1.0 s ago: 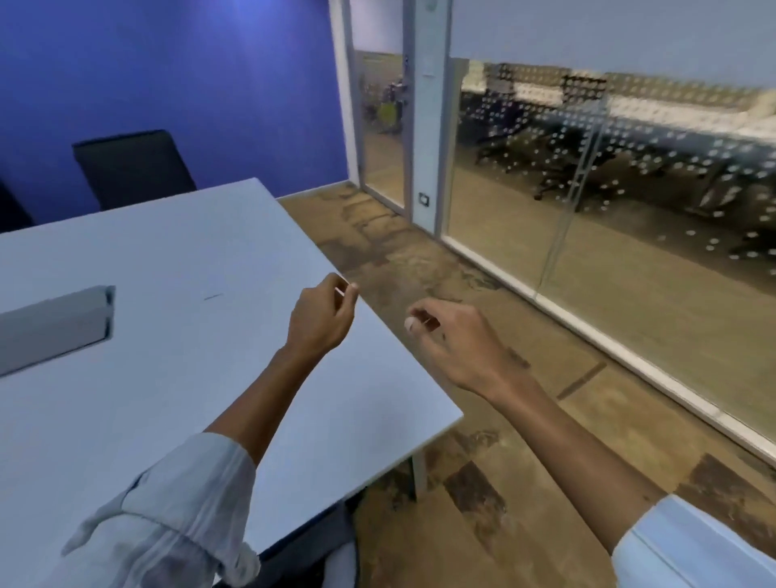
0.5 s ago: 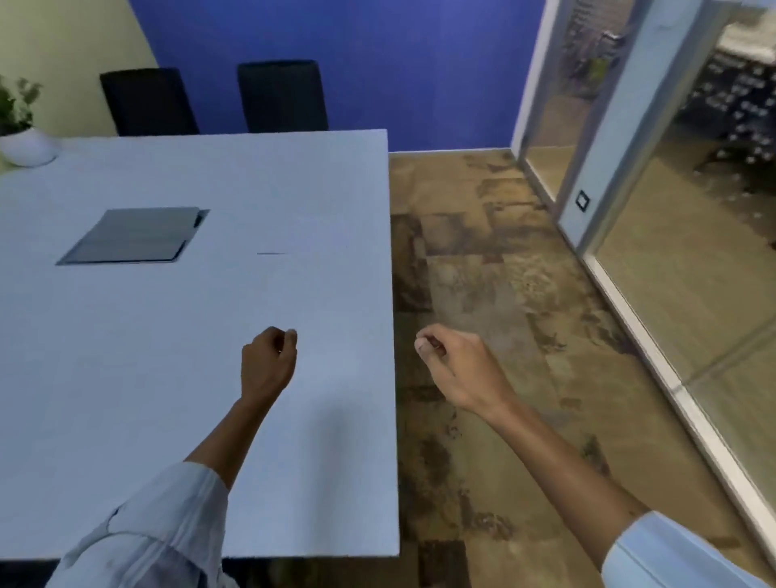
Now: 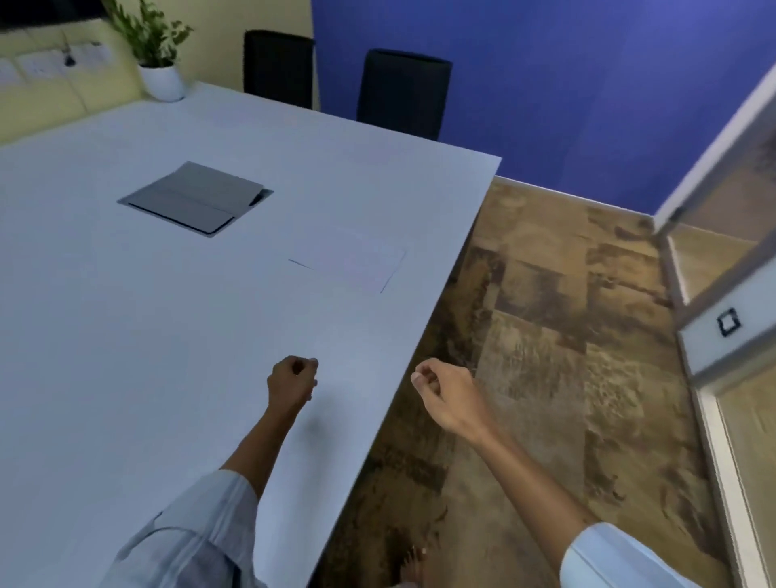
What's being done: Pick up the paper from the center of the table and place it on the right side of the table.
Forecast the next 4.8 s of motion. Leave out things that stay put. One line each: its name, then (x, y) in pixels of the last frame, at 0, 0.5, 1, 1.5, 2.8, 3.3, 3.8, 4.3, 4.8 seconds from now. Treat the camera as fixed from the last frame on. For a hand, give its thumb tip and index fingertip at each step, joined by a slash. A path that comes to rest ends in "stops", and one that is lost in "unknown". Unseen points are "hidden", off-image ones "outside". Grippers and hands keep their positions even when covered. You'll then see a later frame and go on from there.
white sheet of paper: (349, 257) (349, 257) (351, 269) (351, 270) (128, 461) outside outside outside outside
left hand: (312, 362)/(313, 369) (343, 281)/(341, 291) (358, 266)/(354, 279) (366, 263)/(364, 278) (104, 577)/(89, 557) outside outside outside outside
right hand: (416, 373)/(416, 373) (413, 262)/(415, 267) (404, 248)/(404, 243) (397, 251)/(401, 253) (229, 407)/(218, 413) outside outside outside outside

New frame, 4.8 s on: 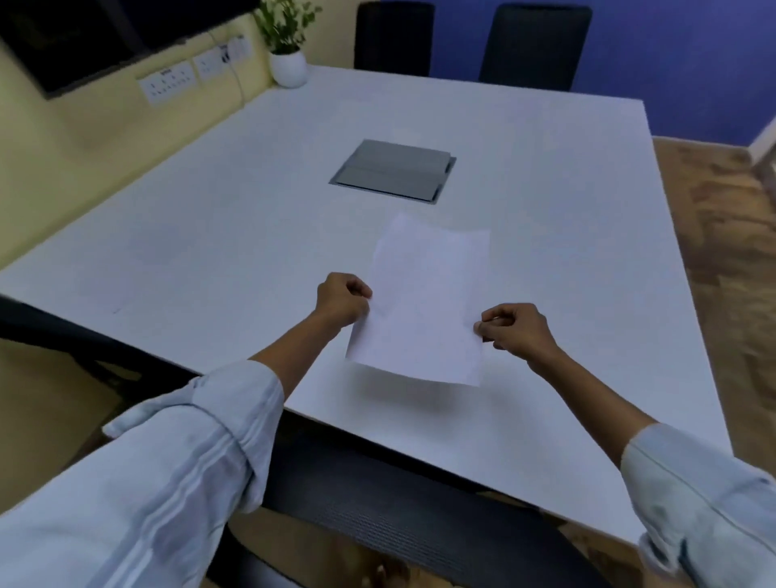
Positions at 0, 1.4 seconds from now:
white sheet of paper: (423, 299) (437, 353)
left hand: (356, 312)/(370, 299) (390, 361)/(381, 348)
right hand: (477, 328)/(483, 322) (476, 377)/(487, 380)

